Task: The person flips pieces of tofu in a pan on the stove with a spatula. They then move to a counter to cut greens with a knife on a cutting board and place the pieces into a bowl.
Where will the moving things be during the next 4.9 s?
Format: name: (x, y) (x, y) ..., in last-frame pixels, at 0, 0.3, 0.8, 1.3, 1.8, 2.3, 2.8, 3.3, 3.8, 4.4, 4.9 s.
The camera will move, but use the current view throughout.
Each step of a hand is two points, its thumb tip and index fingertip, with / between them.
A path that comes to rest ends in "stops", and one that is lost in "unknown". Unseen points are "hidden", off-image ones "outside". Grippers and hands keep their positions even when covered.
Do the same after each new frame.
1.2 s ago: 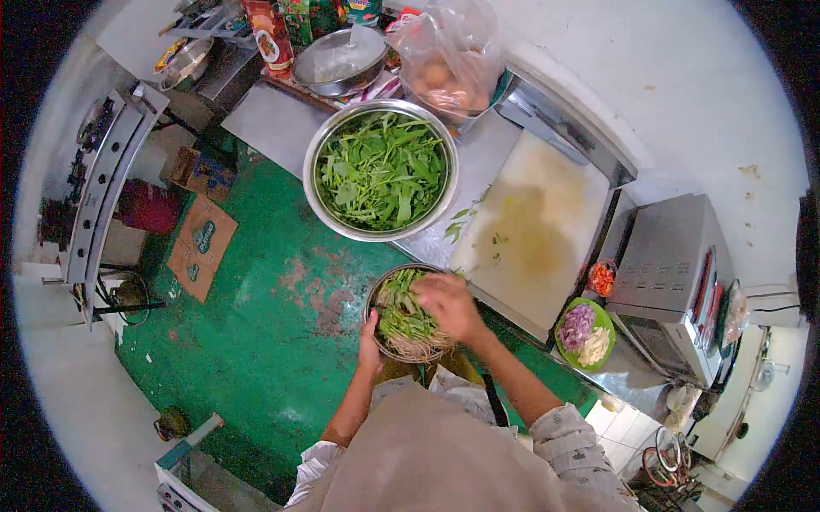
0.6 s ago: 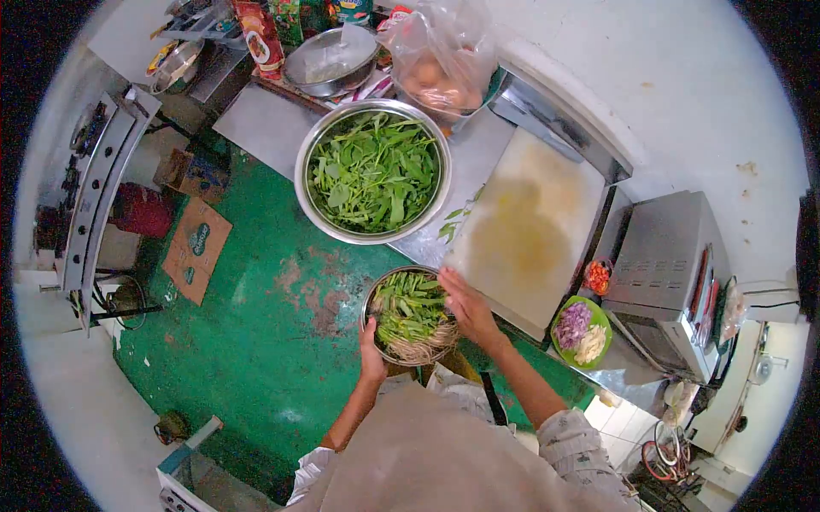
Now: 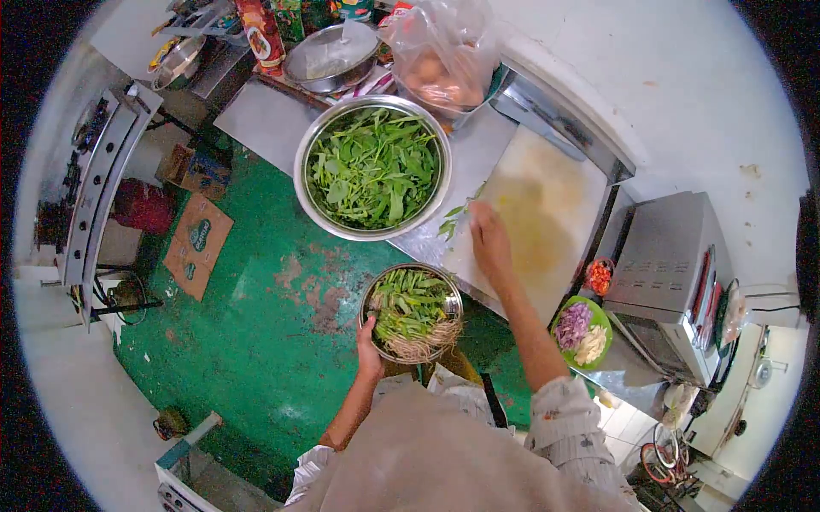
green leaf scraps: (452, 221) (448, 225) (441, 234) hidden hidden hidden hidden hidden hidden hidden hidden
right hand: (472, 218)/(472, 202) (458, 202)/(469, 183) (446, 238)/(449, 218) (452, 296)/(450, 276) (431, 303)/(421, 281) (438, 284)/(436, 265) (459, 200)/(468, 176) (434, 282)/(434, 273) (440, 236)/(463, 213) (436, 267)/(445, 244) (428, 304)/(424, 299)

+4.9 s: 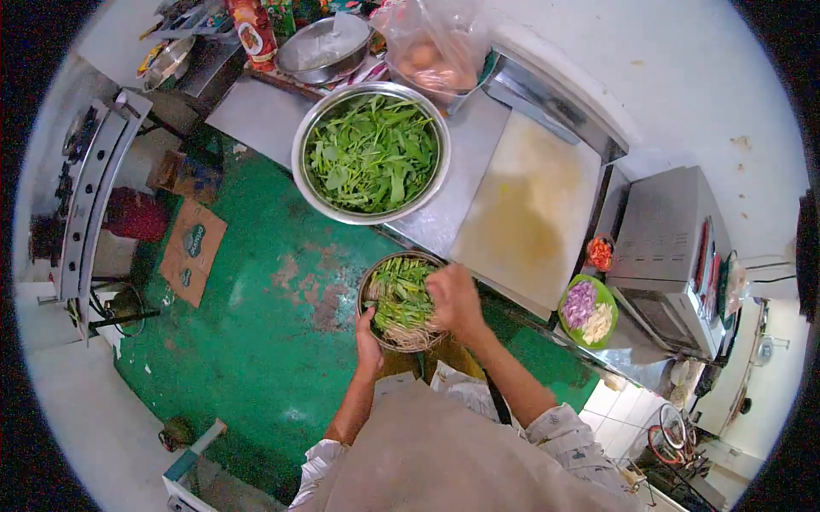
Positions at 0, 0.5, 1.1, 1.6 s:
small steel bowl of stems and roots: (406, 301) (348, 335) (379, 321) (523, 257)
left hand: (367, 306)/(374, 298) (314, 347)/(326, 336) (322, 331)/(345, 312) (476, 234)/(460, 224)
right hand: (434, 287)/(430, 282) (396, 359)/(391, 344) (424, 358)/(410, 328) (573, 244)/(550, 238)

